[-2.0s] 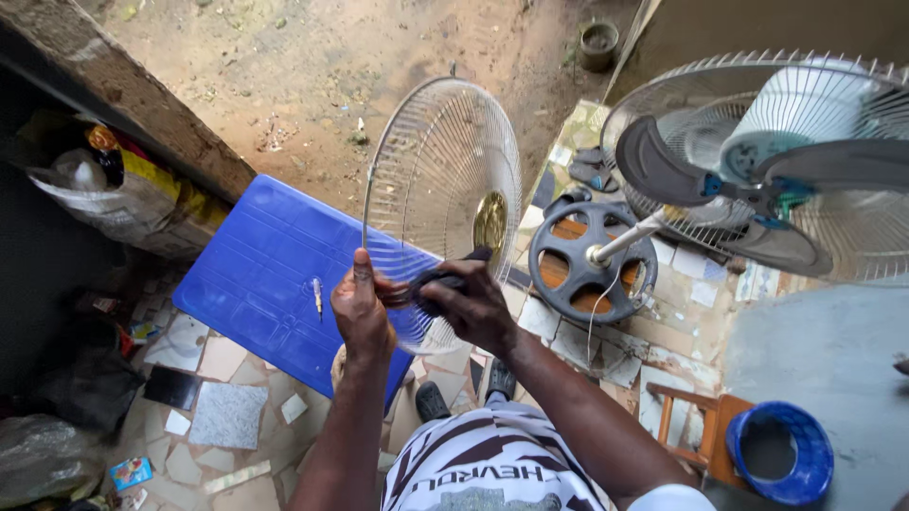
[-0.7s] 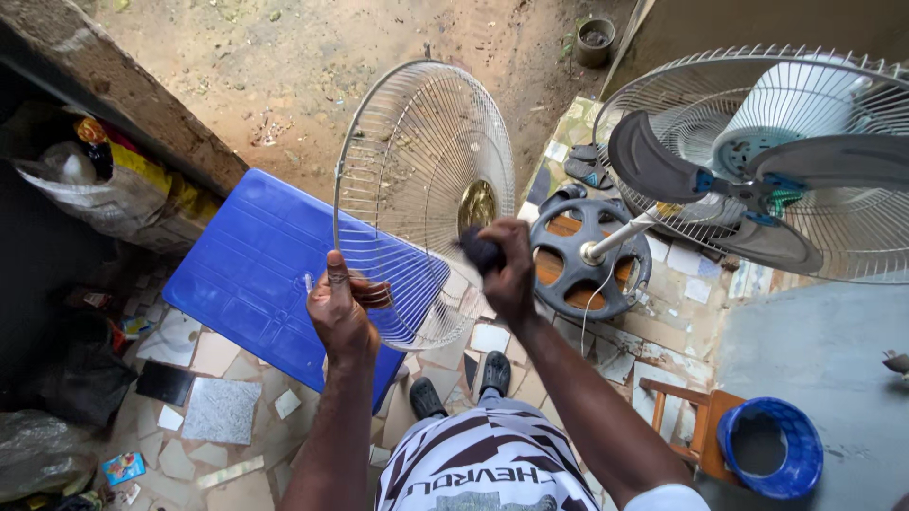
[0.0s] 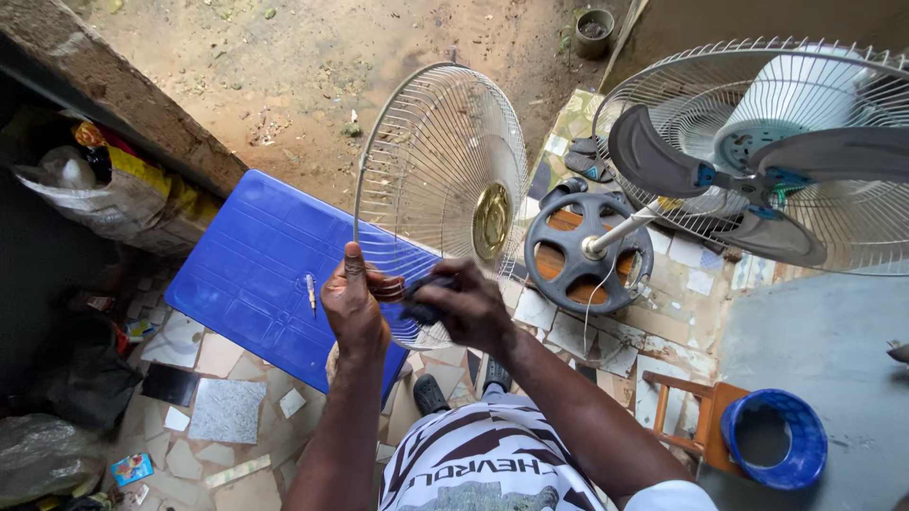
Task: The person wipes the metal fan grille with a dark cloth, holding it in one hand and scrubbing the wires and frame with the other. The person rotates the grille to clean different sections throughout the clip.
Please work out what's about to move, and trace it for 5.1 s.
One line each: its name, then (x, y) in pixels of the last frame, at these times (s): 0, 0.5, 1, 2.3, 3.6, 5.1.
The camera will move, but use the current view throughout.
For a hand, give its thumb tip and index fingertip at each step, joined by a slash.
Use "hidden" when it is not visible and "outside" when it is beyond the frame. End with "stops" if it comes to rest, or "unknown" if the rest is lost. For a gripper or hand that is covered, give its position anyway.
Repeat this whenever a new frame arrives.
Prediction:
metal wire fan grille with gold hub: (443, 203) (438, 200) (434, 204) (460, 243) (461, 263) (438, 222)
dark cloth: (425, 297) (414, 271) (411, 265) (481, 176) (486, 235) (446, 245)
left hand: (348, 250)/(373, 278) (356, 253)/(380, 276) (355, 256)/(380, 282) (440, 299)/(428, 333) (439, 269)/(446, 238) (369, 261)/(382, 248)
right hand: (435, 304)/(424, 294) (428, 298)/(420, 267) (428, 293)/(422, 260) (434, 191)/(496, 141) (476, 239)/(485, 216) (447, 263)/(450, 227)

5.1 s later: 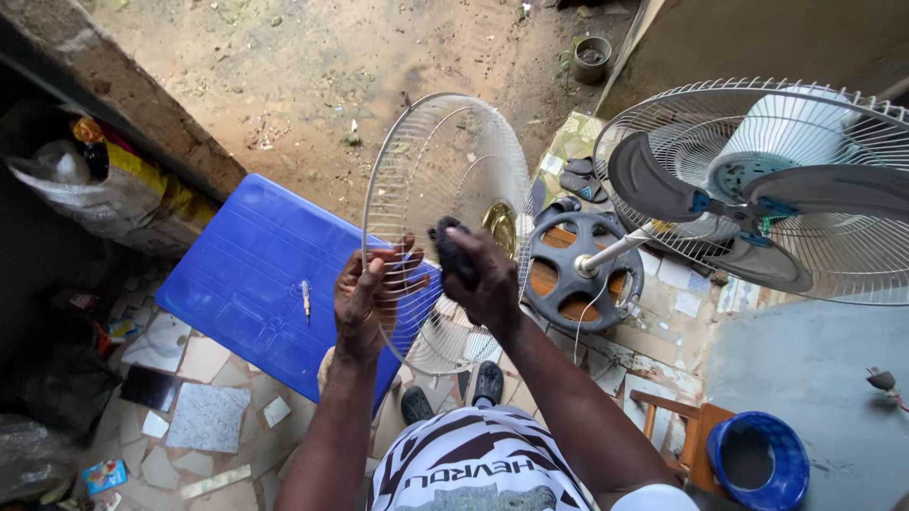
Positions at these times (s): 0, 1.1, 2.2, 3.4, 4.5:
metal wire fan grille with gold hub: (447, 227) (424, 238) (430, 226) (449, 243) (458, 285)
dark cloth: (453, 250) (450, 301) (448, 248) (451, 243) (476, 250)
left hand: (378, 263)/(391, 250) (354, 265)/(367, 249) (378, 273)/(391, 261) (428, 275)/(435, 270) (436, 284)/(443, 252)
right hand: (454, 267)/(458, 232) (454, 327)/(447, 286) (448, 274)/(447, 231) (443, 269)/(451, 226) (467, 261)/(473, 223)

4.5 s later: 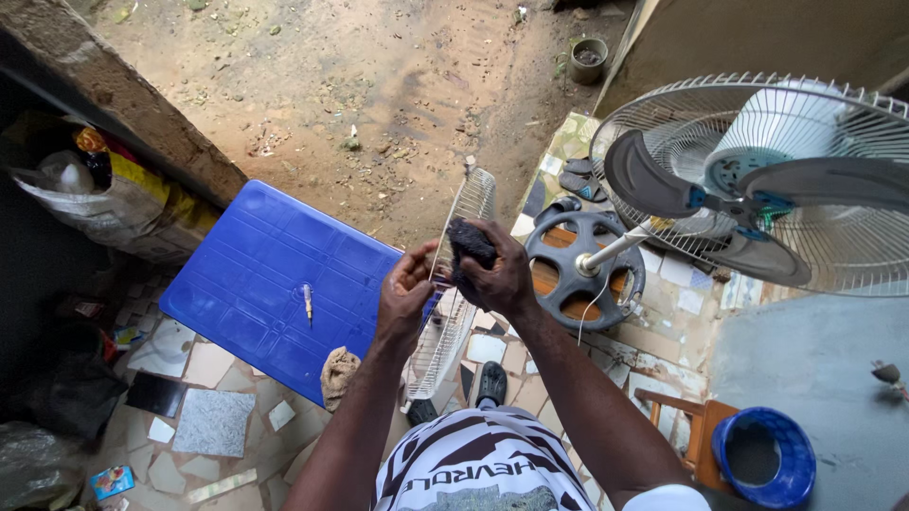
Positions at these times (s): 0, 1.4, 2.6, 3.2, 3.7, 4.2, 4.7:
metal wire fan grille with gold hub: (452, 284) (448, 259) (454, 290) (473, 230) (459, 255) (439, 238) (465, 255)
dark cloth: (469, 248) (455, 328) (480, 232) (470, 256) (438, 239) (473, 234) (449, 235)
left hand: (430, 284)/(437, 252) (418, 247)/(440, 232) (431, 302)/(439, 292) (432, 269)/(446, 274) (419, 269)/(428, 288) (394, 265)/(406, 286) (411, 267)/(416, 292)
right hand: (460, 260)/(466, 222) (433, 312)/(438, 287) (475, 246)/(482, 220) (457, 257)/(477, 230) (440, 252)/(448, 207) (465, 245)/(484, 216) (443, 248)/(451, 206)

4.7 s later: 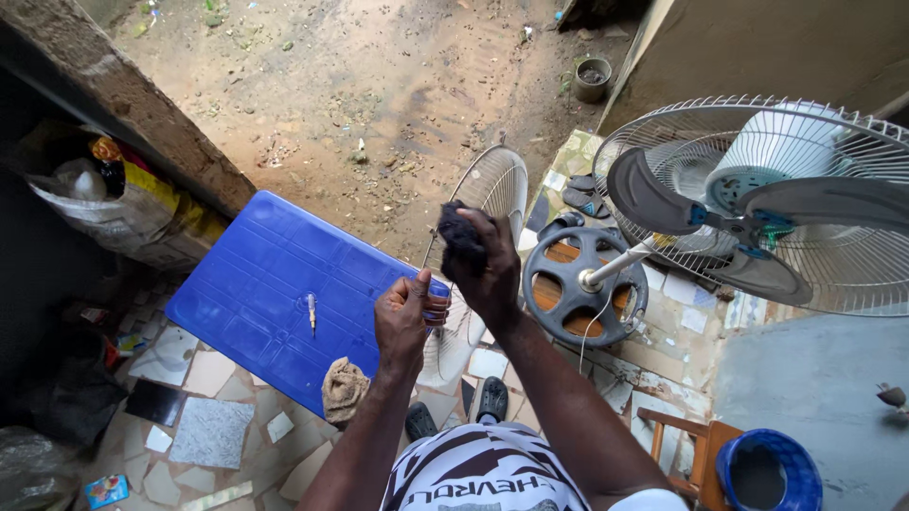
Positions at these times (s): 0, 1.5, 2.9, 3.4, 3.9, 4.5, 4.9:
metal wire fan grille with gold hub: (473, 263) (455, 226) (426, 216) (440, 231) (437, 224) (457, 226) (465, 209)
dark cloth: (460, 241) (506, 216) (487, 247) (482, 238) (451, 242) (457, 245) (501, 242)
left hand: (420, 272)/(424, 297) (367, 265)/(382, 288) (352, 268)/(366, 291) (351, 266)/(368, 291) (353, 262)/(371, 285) (382, 266)/(396, 289) (408, 285)/(413, 308)
right hand: (454, 254)/(463, 213) (517, 201)/(517, 194) (486, 246)/(487, 218) (476, 254)/(482, 218) (450, 256)/(450, 224) (449, 258)/(461, 226) (515, 231)/(513, 221)

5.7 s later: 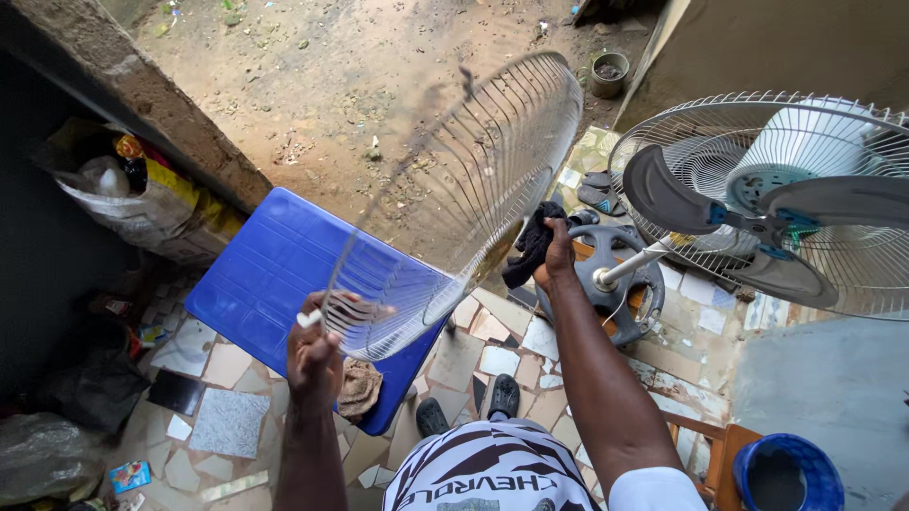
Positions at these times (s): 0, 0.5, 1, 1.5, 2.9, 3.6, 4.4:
metal wire fan grille with gold hub: (457, 210) (460, 215) (460, 249) (469, 273) (463, 235) (450, 246) (450, 236)
dark cloth: (534, 241) (499, 227) (490, 183) (506, 190) (449, 284) (478, 274) (435, 257)
left hand: (332, 327)/(349, 302) (401, 305)/(405, 292) (432, 308)/(433, 284) (448, 314)/(454, 290) (428, 248)/(439, 253) (429, 248)/(423, 273) (399, 246)/(412, 267)
right hand: (548, 217)/(536, 215) (517, 210)/(510, 204) (487, 185)/(501, 158) (496, 162)/(510, 148) (441, 304)/(435, 273) (477, 261)/(481, 242) (436, 269)/(440, 242)

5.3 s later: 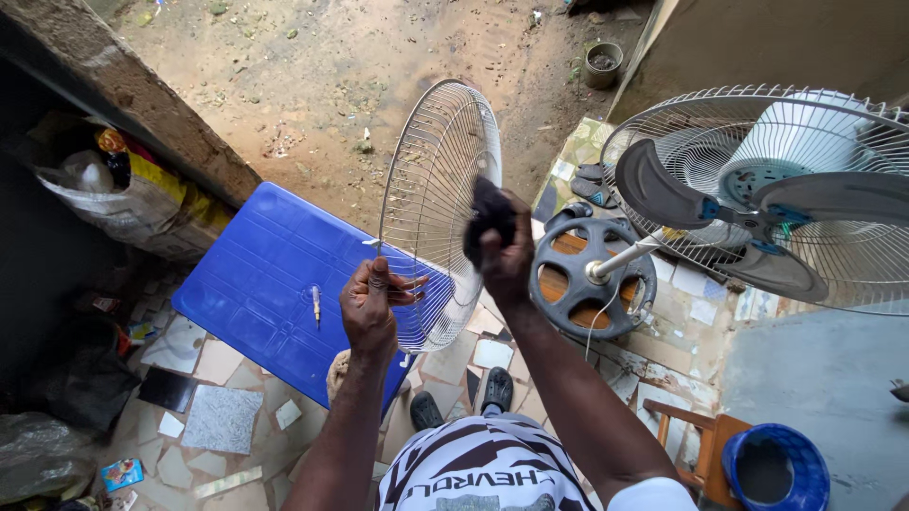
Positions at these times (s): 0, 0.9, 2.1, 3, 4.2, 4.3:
metal wire fan grille with gold hub: (440, 216) (433, 223) (438, 218) (447, 218) (424, 224) (422, 215)
dark cloth: (489, 220) (461, 238) (420, 239) (460, 235) (471, 252) (482, 248)
left hand: (379, 262)/(396, 280) (367, 270)/(382, 288) (375, 270)/(385, 294) (385, 278)/(394, 299) (360, 269)/(375, 292) (359, 267)/(375, 291)
right hand: (486, 230)/(499, 199) (456, 249)/(462, 218) (424, 259)/(427, 227) (458, 249)/(464, 222) (466, 273)/(477, 231) (475, 258)/(486, 222)

